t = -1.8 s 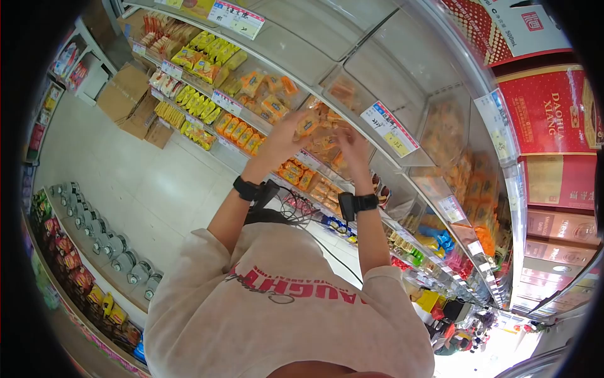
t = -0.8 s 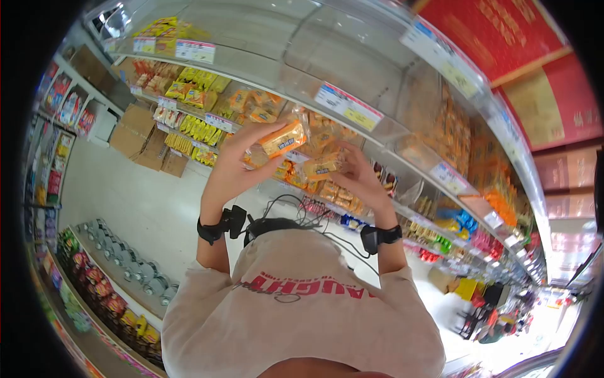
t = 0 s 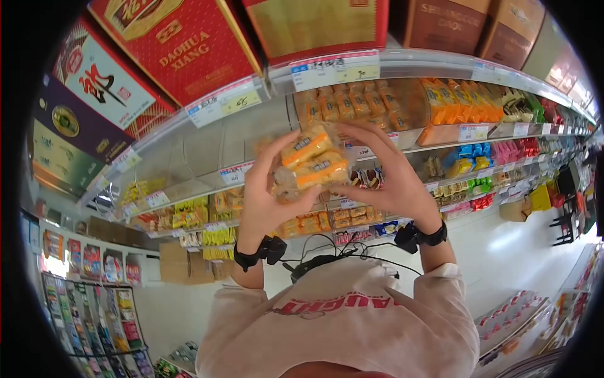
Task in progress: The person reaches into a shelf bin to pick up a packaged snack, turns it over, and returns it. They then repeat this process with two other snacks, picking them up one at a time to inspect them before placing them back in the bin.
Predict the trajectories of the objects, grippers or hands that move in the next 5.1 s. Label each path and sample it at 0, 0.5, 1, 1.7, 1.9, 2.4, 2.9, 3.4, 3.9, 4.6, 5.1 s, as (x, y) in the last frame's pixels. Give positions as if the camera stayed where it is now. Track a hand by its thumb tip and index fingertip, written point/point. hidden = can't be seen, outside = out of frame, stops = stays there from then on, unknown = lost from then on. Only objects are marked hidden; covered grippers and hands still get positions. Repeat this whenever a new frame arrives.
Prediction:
orange wrapped snack cake: (306, 147) (362, 130) (384, 92) hidden hidden hidden hidden hidden hidden hidden hidden
orange wrapped snack cake: (319, 171) (357, 153) (375, 101) hidden hidden hidden hidden hidden hidden hidden hidden
left hand: (317, 190)/(299, 134) (350, 164)/(335, 111) (353, 112)/(348, 98) (360, 118)/(352, 117) (361, 118)/(352, 118) (360, 116)/(353, 115) (360, 116)/(352, 116) (360, 119)/(351, 117) stops
right hand: (341, 184)/(342, 131) (367, 177)/(368, 119) (373, 114)/(398, 85) (342, 77)/(347, 67) (341, 68)/(345, 59) (355, 68)/(356, 62) (357, 71)/(357, 67) (352, 68)/(351, 65) (355, 68)/(352, 65) (352, 62)/(346, 59) (351, 60)/(346, 57)

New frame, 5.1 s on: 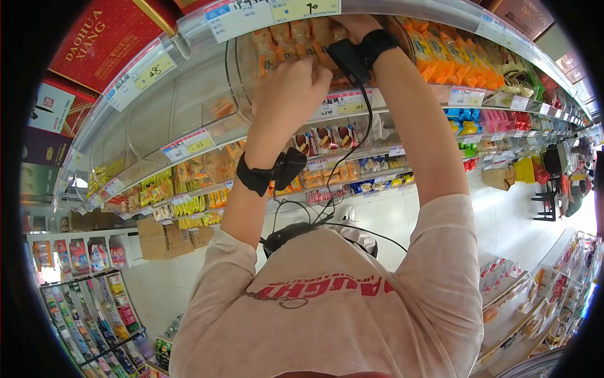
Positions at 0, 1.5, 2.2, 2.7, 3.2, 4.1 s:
right hand: (317, 4)/(313, 1) (325, 1)/outside (329, 1)/outside outside outside (342, 10)/(342, 3)

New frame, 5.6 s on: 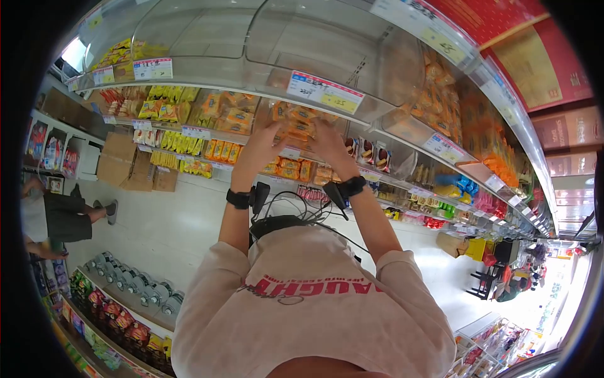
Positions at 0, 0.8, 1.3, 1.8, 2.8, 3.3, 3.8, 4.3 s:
orange wrapped snack cake: (295, 133) (272, 130) (264, 137) (263, 142) (342, 155) (420, 155) (470, 128) (484, 119)
orange wrapped snack cake: hidden hidden (298, 125) (301, 130) (351, 179) (434, 201) (464, 167) (477, 149)
left hand: (286, 138)/(285, 124) (265, 125)/(267, 120) (252, 129)/(259, 124) (258, 140)/(257, 128) (320, 174)/(327, 157) (401, 195)/(402, 161) (449, 182)/(460, 134) (473, 157)/(480, 116)
right hand: (308, 137)/(312, 124) (305, 127)/(311, 116) (300, 137)/(306, 117) (306, 136)/(304, 120) (360, 195)/(374, 165) (422, 220)/(449, 193) (462, 188)/(491, 160) (472, 167)/(494, 142)

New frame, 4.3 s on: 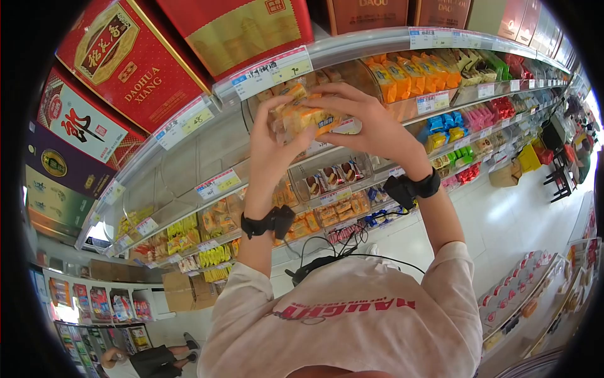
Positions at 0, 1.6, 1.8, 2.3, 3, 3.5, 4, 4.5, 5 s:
left hand: (316, 131)/(291, 96) (324, 106)/(311, 98) (321, 108)/(311, 98) (320, 111)/(309, 100) (318, 108)/(310, 99) (319, 110)/(309, 101) (318, 107)/(307, 100) (317, 102)/(303, 84) (320, 103)/(297, 88)

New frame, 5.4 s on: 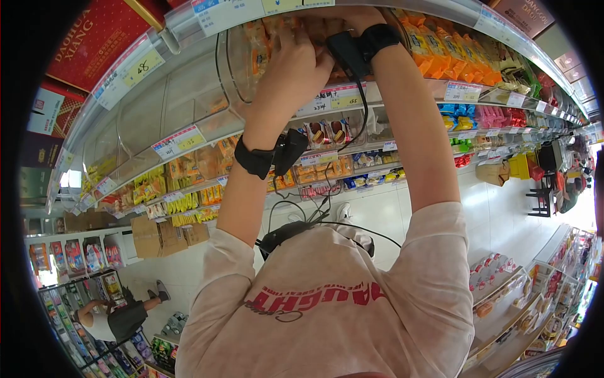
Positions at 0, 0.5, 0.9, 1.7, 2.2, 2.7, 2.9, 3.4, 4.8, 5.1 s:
left hand: (326, 53)/(300, 27) (325, 52)/(304, 23) (328, 52)/(299, 33) (325, 50)/(310, 29) (325, 53)/(309, 26) (333, 61)/(308, 56) (330, 59)/(309, 55) (331, 58)/(312, 54) (332, 58)/(308, 58) (333, 57)/(313, 58)

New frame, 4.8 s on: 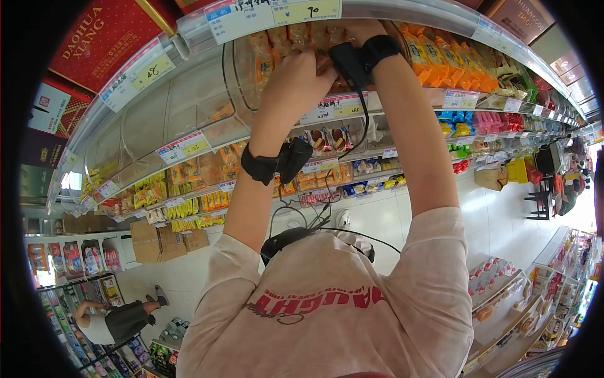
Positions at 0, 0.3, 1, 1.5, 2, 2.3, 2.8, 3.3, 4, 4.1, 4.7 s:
orange wrapped snack cake: hidden hidden hidden hidden (304, 50) (306, 55) (307, 62) (314, 51) (313, 48) stops
left hand: (335, 67)/(312, 67) (336, 66)/(317, 67) (330, 64)/(310, 64) (314, 61)/(310, 64) (295, 30)/(293, 23) (294, 28)/(298, 29) (293, 27)/(304, 34) (331, 47)/(312, 40) (325, 46)/(314, 34) (324, 46)/(313, 36) (317, 47)/(299, 28)

